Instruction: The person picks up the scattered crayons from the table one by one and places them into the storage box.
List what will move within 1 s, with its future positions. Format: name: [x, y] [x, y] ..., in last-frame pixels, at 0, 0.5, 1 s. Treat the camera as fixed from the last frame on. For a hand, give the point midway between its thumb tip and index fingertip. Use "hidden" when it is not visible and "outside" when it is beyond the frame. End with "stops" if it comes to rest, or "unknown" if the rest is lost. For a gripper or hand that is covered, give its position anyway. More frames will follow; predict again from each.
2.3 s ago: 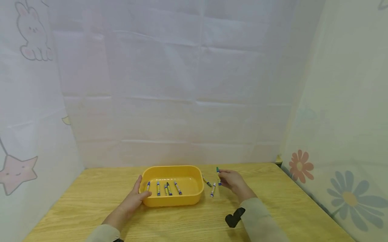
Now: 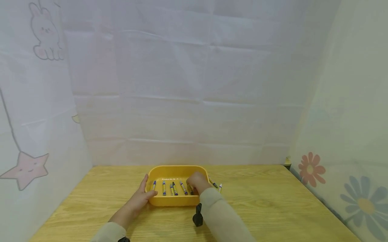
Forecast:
right hand: [195, 185] [195, 177] unknown

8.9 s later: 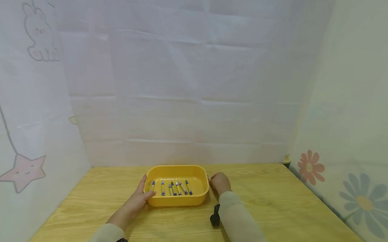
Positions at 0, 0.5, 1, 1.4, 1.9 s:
black crayon with yellow wrapper: [210, 179] [216, 173] [210, 165] [200, 167] hidden
right hand: [216, 182] [220, 173] [213, 165] [203, 166] unknown

